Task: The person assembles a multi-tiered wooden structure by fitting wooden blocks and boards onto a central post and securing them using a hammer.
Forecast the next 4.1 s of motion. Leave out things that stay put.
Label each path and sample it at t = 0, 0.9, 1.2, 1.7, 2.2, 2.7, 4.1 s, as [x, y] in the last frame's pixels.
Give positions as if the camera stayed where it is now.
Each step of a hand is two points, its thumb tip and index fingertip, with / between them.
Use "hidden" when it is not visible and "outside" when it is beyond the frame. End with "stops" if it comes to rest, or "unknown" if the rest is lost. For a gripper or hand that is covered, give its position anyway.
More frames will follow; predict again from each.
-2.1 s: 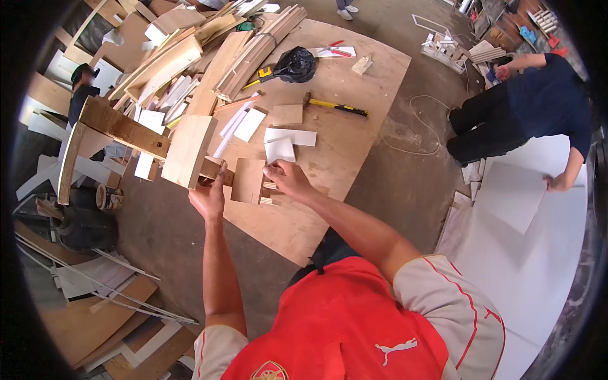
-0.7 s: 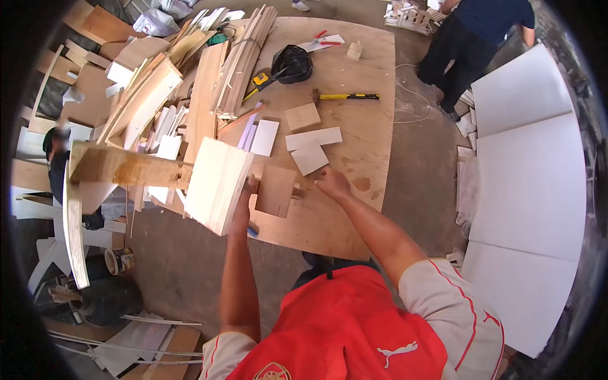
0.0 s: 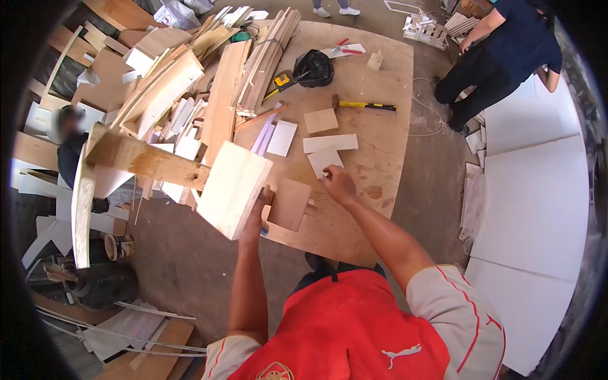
wooden post with tiered shelves: [209, 179] [286, 185] [299, 181] [288, 173] [270, 176] [278, 177] [253, 158]
left hand: [266, 194]/[250, 183] [336, 220]/[320, 207] [347, 213]/[330, 202] [341, 208]/[321, 197] [284, 166]/[278, 164] [304, 171]/[298, 179] [301, 184]/[274, 182]
right hand: [323, 177]/[327, 171] [353, 219]/[350, 208] [360, 203]/[355, 197] [359, 192]/[351, 191] [353, 213]/[351, 186] [344, 213]/[353, 205] [350, 197]/[352, 179]

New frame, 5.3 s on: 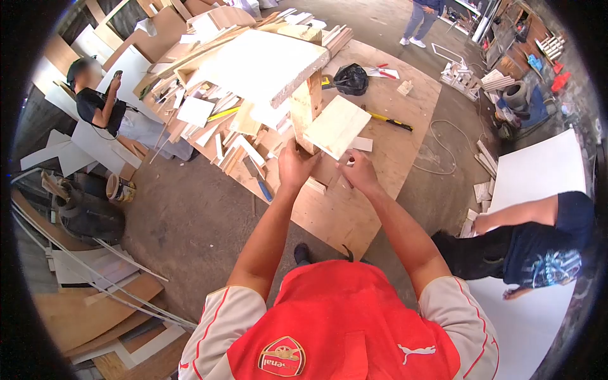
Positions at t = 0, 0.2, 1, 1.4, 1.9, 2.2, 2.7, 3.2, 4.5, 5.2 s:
wooden post with tiered shelves: [309, 119] [306, 114] [310, 112] [310, 112] [310, 112] [310, 112] [312, 113] [308, 115] [319, 102] [311, 108]
left hand: [319, 155]/[300, 141] [319, 157]/[298, 141] [310, 148]/[284, 138] [257, 119]/[245, 114] [258, 109]/[251, 113] [270, 110]/[260, 114] [295, 121]/[284, 116] [291, 130]/[282, 122] [360, 129]/[300, 119] [356, 146]/[294, 124]
right hand: [338, 165]/[348, 152] [339, 166]/[349, 151] [363, 153]/[379, 107] [372, 86]/[354, 82] [306, 76]/[289, 80] [318, 81]/[301, 83] [320, 81]/[298, 84] [317, 76]/[295, 86] [363, 126]/[328, 92] [360, 141]/[326, 93]

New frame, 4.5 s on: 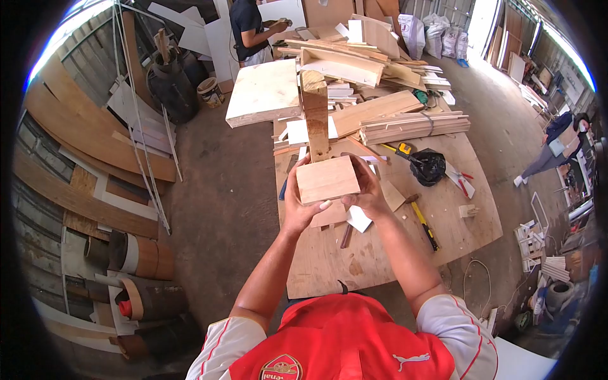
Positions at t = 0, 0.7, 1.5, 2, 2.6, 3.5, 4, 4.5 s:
wooden post with tiered shelves: [320, 155] [318, 155] [304, 139] [293, 137] [298, 138] [309, 136] [307, 135] [308, 141]
left hand: [331, 202]/[306, 157] [328, 213]/[306, 158] [306, 140]/[306, 146] [295, 137]/[297, 148] [310, 157]/[297, 141] [319, 161]/[306, 159] [322, 163]/[310, 164] [326, 170]/[308, 161]
right hand: [340, 203]/[345, 154] [331, 212]/[345, 153] [330, 179]/[351, 119] [311, 159]/[323, 128] [306, 176]/[314, 167] [322, 168]/[320, 160] [326, 167]/[320, 158] [330, 174]/[325, 157]

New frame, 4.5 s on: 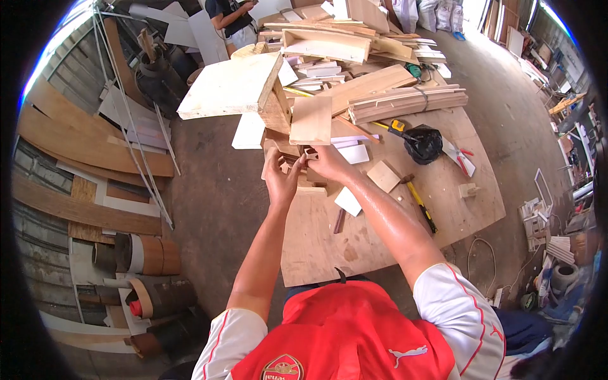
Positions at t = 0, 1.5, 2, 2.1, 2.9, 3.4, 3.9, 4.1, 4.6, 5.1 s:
small wooden block with bracket: [467, 190] [467, 190] [467, 190] [463, 190] [430, 182] [422, 175] [423, 135] [417, 127] [382, 145] [373, 117]
hammer with yellow and black handle: [420, 203] [434, 190] [427, 185] stops
left hand: [303, 158]/[285, 150] [419, 212]/[408, 196] [436, 201]/[427, 191] [437, 200]/[428, 191] [433, 169]/[434, 176] [423, 168]/[424, 175] [433, 139]/[426, 140] [419, 136]/[410, 131] [391, 173]/[380, 146] [370, 144]/[375, 125]
right hand: [310, 161]/[304, 143] [426, 216]/[430, 210] [472, 193]/[475, 188] [468, 196]/[470, 193] [444, 179]/[440, 184] [436, 177]/[430, 172] [426, 158]/[435, 136] [419, 150]/[432, 126] [383, 166]/[409, 136] [377, 162]/[410, 124]

